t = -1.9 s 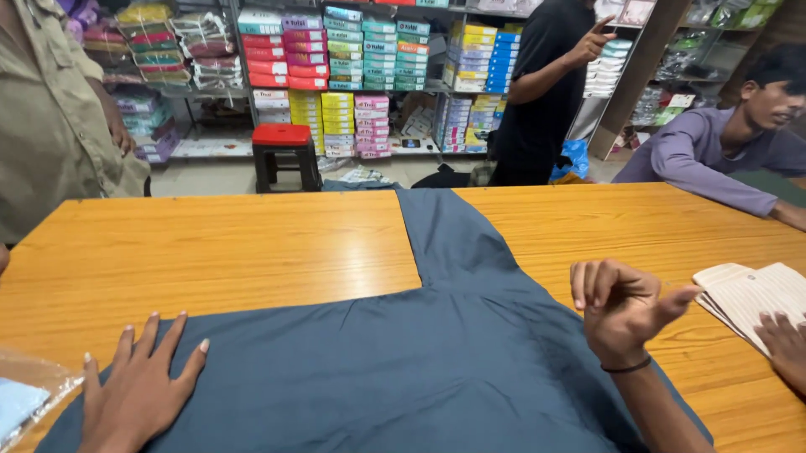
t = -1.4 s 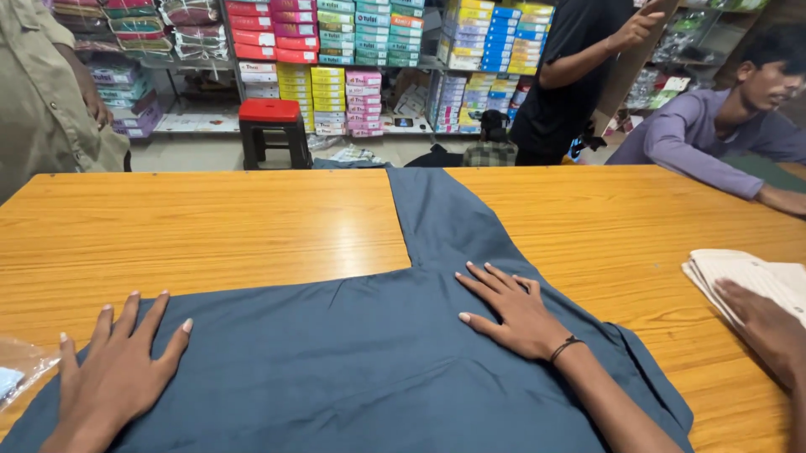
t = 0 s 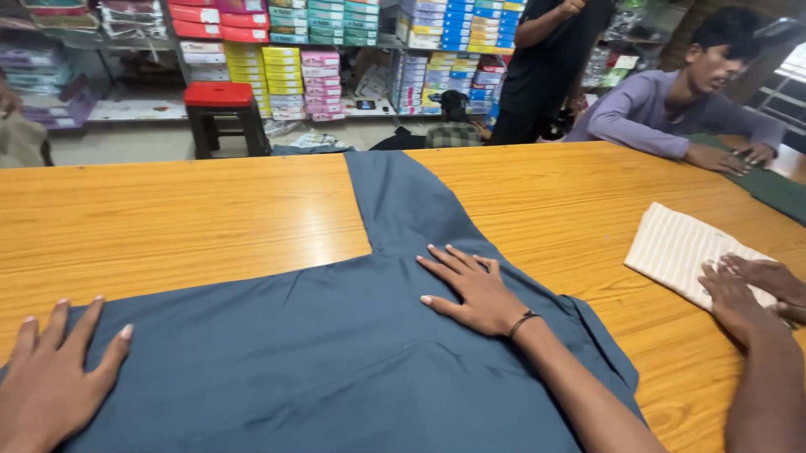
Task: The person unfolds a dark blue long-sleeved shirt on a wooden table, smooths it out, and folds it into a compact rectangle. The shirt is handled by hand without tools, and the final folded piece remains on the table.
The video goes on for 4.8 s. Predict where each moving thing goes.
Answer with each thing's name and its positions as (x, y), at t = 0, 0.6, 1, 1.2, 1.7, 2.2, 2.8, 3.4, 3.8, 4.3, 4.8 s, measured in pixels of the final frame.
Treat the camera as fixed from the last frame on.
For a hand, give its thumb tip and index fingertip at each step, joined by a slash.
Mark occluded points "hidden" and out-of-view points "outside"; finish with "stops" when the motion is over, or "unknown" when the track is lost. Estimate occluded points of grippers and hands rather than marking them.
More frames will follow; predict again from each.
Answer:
dark blue long-sleeved shirt: (353, 352) (353, 352) (353, 352) (353, 352) (353, 352) (353, 352) (353, 352) (353, 352) (353, 352) (365, 358) (341, 394)
left hand: (128, 337)/(93, 300) (170, 325)/(141, 292) (170, 327)/(141, 294) (170, 327)/(142, 293) (171, 326)/(143, 293) (170, 322)/(142, 290) (192, 327)/(179, 291) (189, 328)/(176, 291) (189, 327)/(177, 290) (181, 290)/(176, 276) (118, 304)/(122, 290)
right hand: (429, 303)/(424, 259) (451, 302)/(445, 259) (452, 303)/(446, 260) (452, 303)/(446, 260) (452, 303)/(446, 260) (452, 301)/(447, 258) (515, 245)/(572, 188) (464, 281)/(468, 235) (462, 295)/(461, 258) (463, 209)/(478, 179) (515, 191)/(506, 179)

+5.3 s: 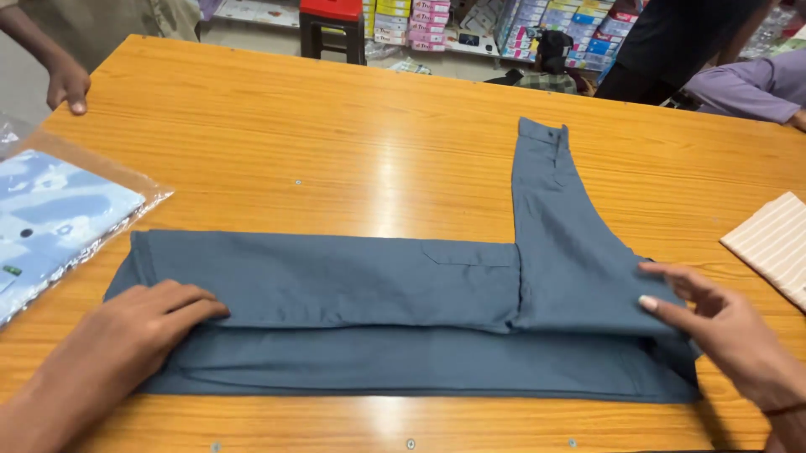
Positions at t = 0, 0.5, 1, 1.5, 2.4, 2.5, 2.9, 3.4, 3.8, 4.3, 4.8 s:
dark blue long-sleeved shirt: (409, 312) (408, 313) (408, 313) (408, 313) (404, 319) (404, 312) (427, 301) (455, 330) (425, 324) (415, 320) (401, 323)
left hand: (176, 332)/(212, 309) (236, 337)/(233, 303) (386, 296)/(383, 239) (270, 254)/(246, 208) (246, 312)/(228, 258) (245, 305)/(227, 252) (432, 278)/(388, 126) (313, 241)/(419, 183) (189, 241)/(223, 175) (205, 138)/(233, 106) (142, 242)/(172, 227)
right hand: (651, 304)/(642, 272) (609, 306)/(622, 266) (449, 282)/(450, 236) (449, 279)/(451, 233) (562, 172)/(583, 141) (565, 163)/(577, 134) (581, 183)/(562, 139) (592, 358)/(606, 233) (620, 322)/(597, 284) (516, 364)/(530, 325) (540, 382)/(541, 350)

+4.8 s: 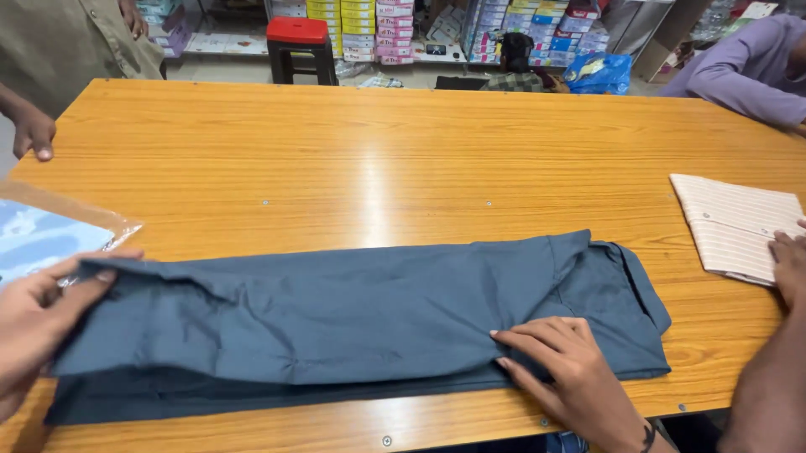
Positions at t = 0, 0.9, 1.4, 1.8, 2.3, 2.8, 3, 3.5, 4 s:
dark blue long-sleeved shirt: (371, 325) (369, 327) (369, 329) (375, 330) (381, 330) (379, 329) (386, 328) (394, 328) (384, 325)
left hand: (108, 273)/(138, 256) (126, 289)/(111, 251) (121, 286)/(109, 249) (138, 287)/(125, 254) (140, 279)/(125, 249) (131, 267)/(122, 241) (124, 266)/(124, 247) (142, 279)/(144, 261) (333, 319)/(333, 268)
right hand: (503, 363)/(501, 333) (483, 305)/(487, 256) (513, 246)/(510, 237) (510, 244)/(511, 237) (517, 239)/(515, 233) (468, 266)/(462, 245) (475, 253)/(471, 246) (474, 248)/(473, 243) (413, 316)/(410, 267)

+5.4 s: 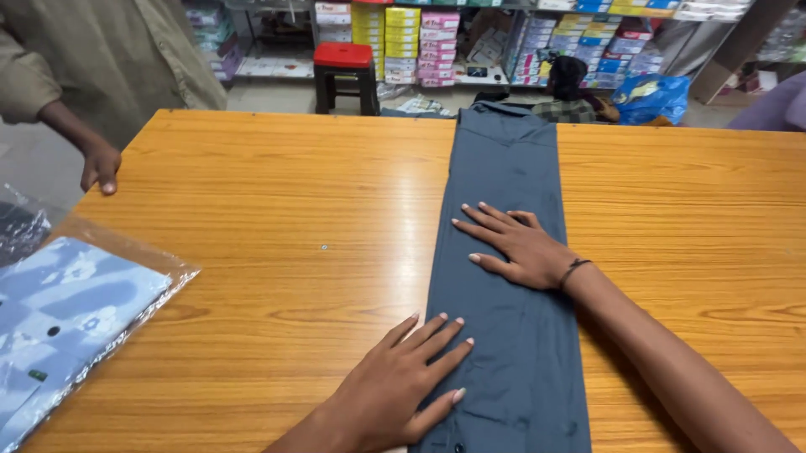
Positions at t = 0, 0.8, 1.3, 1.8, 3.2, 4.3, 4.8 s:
dark blue long-sleeved shirt: (504, 283) (500, 247) stops
left hand: (457, 394)/(466, 341) (433, 403)/(444, 395) unknown
right hand: (475, 260)/(457, 223) (484, 352)/(472, 315) (474, 345)/(473, 319) (475, 360)/(474, 323) (478, 365)/(471, 325) (478, 368)/(467, 333) (475, 371)/(466, 336)

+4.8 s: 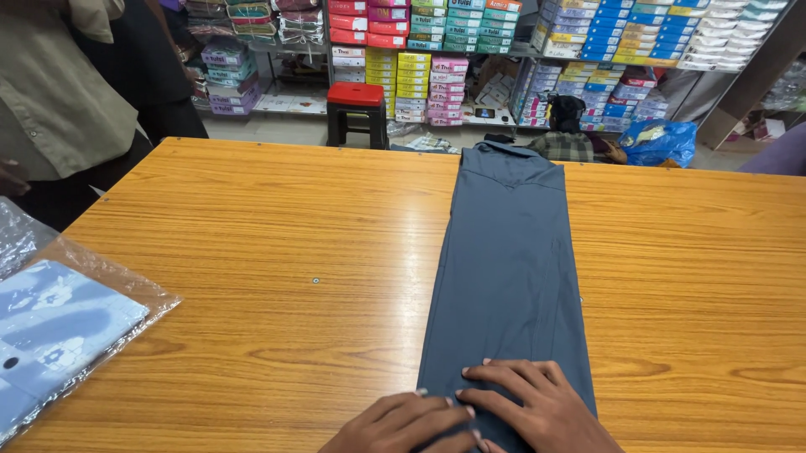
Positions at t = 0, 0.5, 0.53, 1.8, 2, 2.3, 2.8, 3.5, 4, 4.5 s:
left hand: (447, 447)/(466, 424) (434, 433)/(432, 400) (436, 436)/(431, 402) (427, 436)/(420, 419) (436, 444)/(421, 424) (422, 434)/(423, 428) (415, 431)/(421, 431) (418, 431)/(421, 429) (406, 426)/(418, 428) (421, 434)/(430, 387)

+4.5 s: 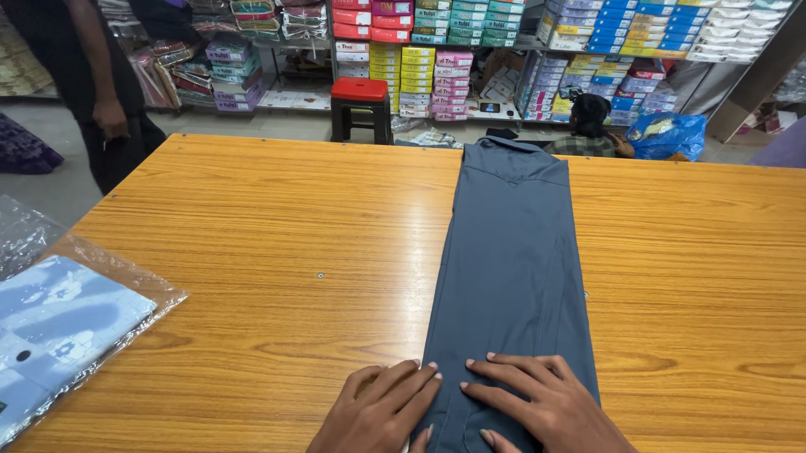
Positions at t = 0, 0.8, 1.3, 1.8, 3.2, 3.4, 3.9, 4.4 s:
dark blue long-sleeved shirt: (513, 294) (513, 294) (508, 292) (547, 307) (479, 361) (475, 357) (475, 357) (457, 366)
left hand: (424, 429)/(434, 383) (440, 437)/(428, 407) outside/(450, 446) outside/(467, 437) (392, 373)/(382, 306) (377, 358)/(370, 299) (361, 351)/(361, 294) (331, 327)/(325, 295)
right hand: (488, 432)/(473, 387) (487, 429)/(471, 384) (504, 377)/(485, 326) (531, 337)/(533, 293) (526, 350)/(511, 295) (540, 341)/(533, 284) (607, 297)/(604, 275) (620, 289)/(623, 286)

